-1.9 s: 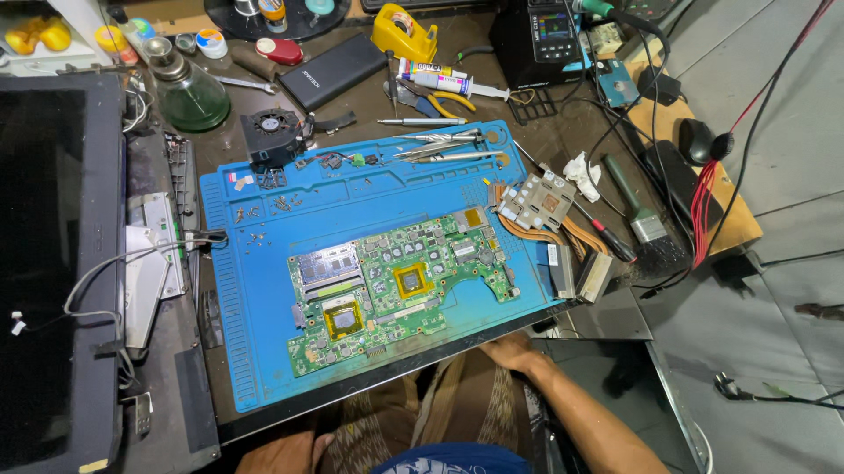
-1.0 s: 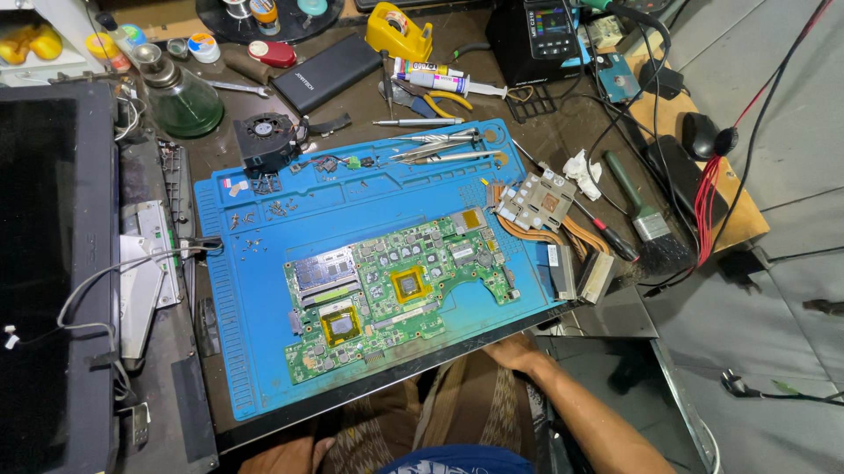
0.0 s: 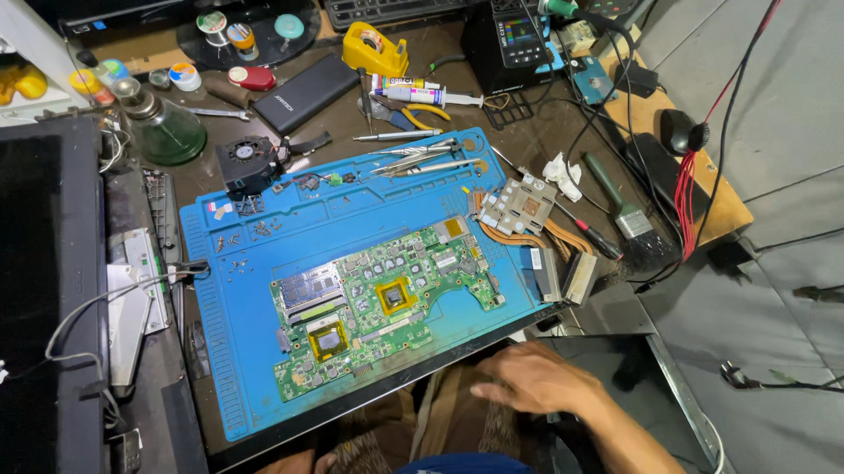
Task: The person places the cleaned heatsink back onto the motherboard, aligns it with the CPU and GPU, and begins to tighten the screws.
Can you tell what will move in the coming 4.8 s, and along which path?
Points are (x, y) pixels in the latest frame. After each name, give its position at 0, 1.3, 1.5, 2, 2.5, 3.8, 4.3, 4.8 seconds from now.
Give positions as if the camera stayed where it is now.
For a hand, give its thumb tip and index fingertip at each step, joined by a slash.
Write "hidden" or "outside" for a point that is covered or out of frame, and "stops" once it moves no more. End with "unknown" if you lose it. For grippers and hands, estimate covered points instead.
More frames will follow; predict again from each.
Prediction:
long screwdriver with red and black handle: (572, 217) (534, 231) (488, 273) (477, 286) (532, 259) (543, 237) (537, 251) (516, 284)
left hand: (336, 457)/(320, 428) (339, 368)/(337, 345) (378, 316)/(365, 277) (355, 290)/(363, 288) (303, 288)/(308, 274) (364, 202)/(370, 191) (444, 264)/(448, 239) (418, 279)/(419, 280)
right hand: (474, 393)/(500, 387) (550, 251)/(573, 242) (501, 295)/(523, 286) (504, 311)/(526, 297) (588, 274)/(602, 261) (614, 267)/(635, 258) (597, 285)/(622, 272) (572, 324)/(598, 316)

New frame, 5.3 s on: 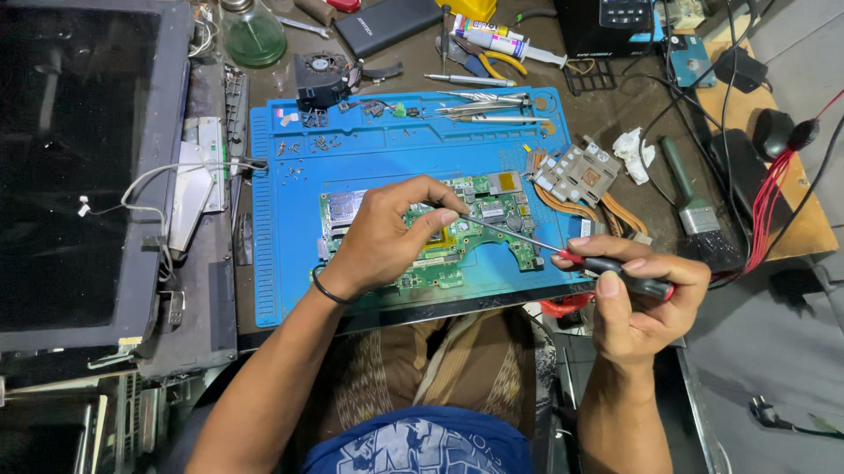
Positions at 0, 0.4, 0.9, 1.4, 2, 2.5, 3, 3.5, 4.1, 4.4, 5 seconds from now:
long screwdriver with red and black handle: (554, 250) (548, 248) (580, 243) (591, 223) (596, 203) (588, 211) (586, 219) (577, 237) (620, 236) (622, 220) (606, 219)
left hand: (450, 211)/(461, 213) (434, 196)/(441, 199) (432, 225)/(431, 225) (408, 145)/(414, 143) (418, 134)/(420, 138) (496, 205)/(499, 143) (486, 202)/(494, 186) (472, 195)/(467, 202) (430, 116)/(426, 128) (409, 126)/(410, 130) (419, 129)/(435, 131)
right hand: (607, 274)/(638, 270) (601, 272)/(633, 268) (649, 265)/(686, 262) (652, 247)/(689, 244) (668, 216)/(686, 217) (653, 229)/(678, 226) (651, 233)/(675, 230) (634, 256)/(665, 249) (695, 272)/(733, 278) (693, 258)/(731, 263) (671, 250)/(702, 253)

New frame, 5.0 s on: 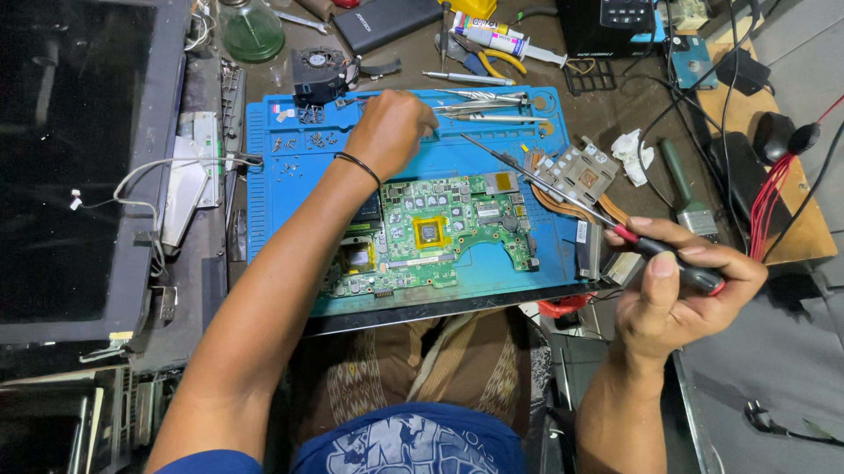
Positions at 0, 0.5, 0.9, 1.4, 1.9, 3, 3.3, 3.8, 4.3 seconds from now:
long screwdriver with red and black handle: (601, 220) (600, 222) (600, 231) (623, 224) (643, 221) (748, 244) (766, 276) (744, 319) (714, 380)
left hand: (417, 126)/(434, 128) (478, 140)/(494, 120) (489, 170)/(491, 166) (457, 105)/(456, 110) (421, 122)/(418, 123) (403, 252)/(398, 239) (405, 259)/(401, 240) (402, 264)/(399, 242) (411, 275)/(399, 243)
right hand: (666, 252)/(698, 256) (664, 259)/(697, 255) (659, 269)/(695, 261) (694, 276)/(734, 275) (709, 274)/(745, 272) (742, 360)/(772, 395) (742, 385)/(744, 402) (686, 366)/(685, 366) (701, 398)/(724, 323)

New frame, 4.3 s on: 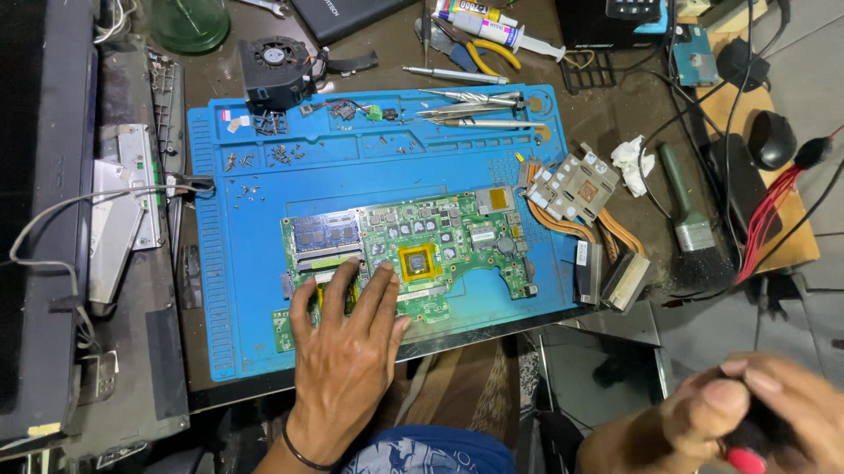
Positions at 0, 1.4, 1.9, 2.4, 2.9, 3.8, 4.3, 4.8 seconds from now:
long screwdriver with red and black handle: (746, 441) (660, 260) (664, 262) (666, 265) (667, 265) (649, 265) (577, 289) (498, 291)
left hand: (408, 317)/(393, 281) (420, 324)/(396, 286) (392, 313)/(400, 283) (343, 345)/(333, 284) (321, 327)/(306, 316) (298, 330)/(301, 330) (339, 344)/(332, 319) (344, 346)/(331, 312)
right hand: (736, 465)/(753, 373) (642, 241)/(641, 230) (645, 241)/(645, 229) (647, 243)/(648, 231) (648, 243)/(647, 231) (640, 248)/(639, 231) (579, 290)/(574, 246) (507, 301)/(479, 230)

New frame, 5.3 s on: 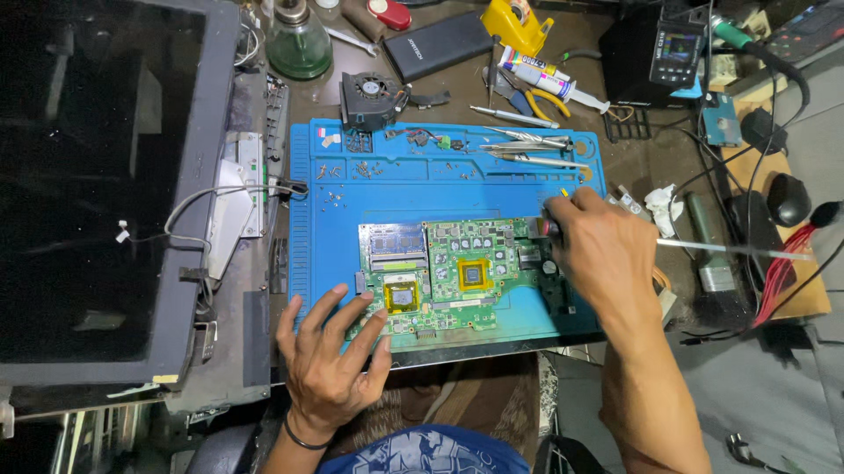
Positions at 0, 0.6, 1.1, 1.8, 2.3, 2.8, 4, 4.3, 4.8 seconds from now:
long screwdriver with red and black handle: (673, 244) (607, 125) (600, 128) (565, 124) (561, 130) (551, 133) (551, 148) (553, 145) (553, 137)
left hand: (385, 334)/(386, 317) (362, 327)/(371, 316) (356, 320)/(367, 313) (360, 316)/(368, 310) (433, 299)/(427, 268) (438, 262)/(428, 245) stops
right hand: (567, 245)/(562, 219) (530, 177)/(509, 150) (522, 182)/(486, 164) (486, 163)/(484, 169) (501, 186)/(486, 168) (488, 177)/(482, 164) (494, 180)/(481, 165) (499, 181)/(492, 165) (491, 187)/(486, 172)

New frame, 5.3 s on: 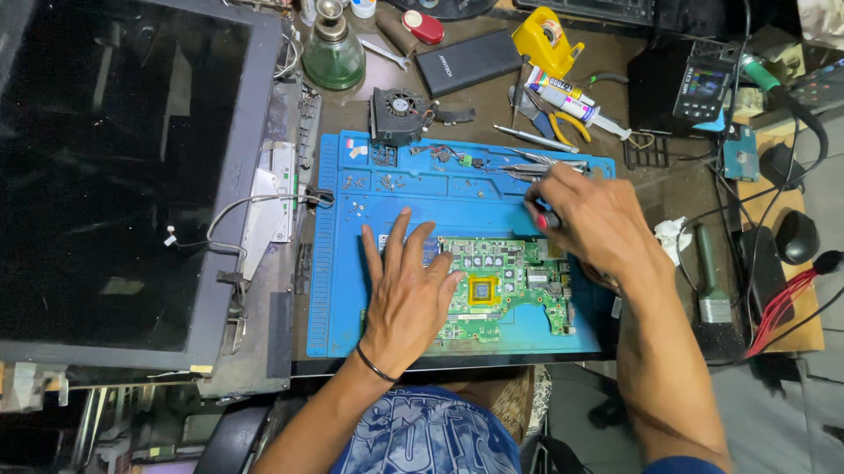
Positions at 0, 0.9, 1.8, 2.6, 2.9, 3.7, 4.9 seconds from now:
long screwdriver with red and black handle: (546, 220) (525, 381) (626, 242) (628, 350) (627, 358) (614, 328) (573, 246)
left hand: (458, 273)/(447, 262) (480, 311)/(486, 317) (392, 272)/(406, 277) (434, 280)/(449, 290) (436, 284)/(448, 298) (414, 287)/(439, 271) (451, 286)/(448, 272)
right hand: (542, 228)/(544, 202) (509, 331)/(497, 316) (575, 228)/(579, 227) (562, 332)/(549, 320) (552, 337)/(539, 328) (548, 313)/(540, 303) (514, 237)/(510, 242)

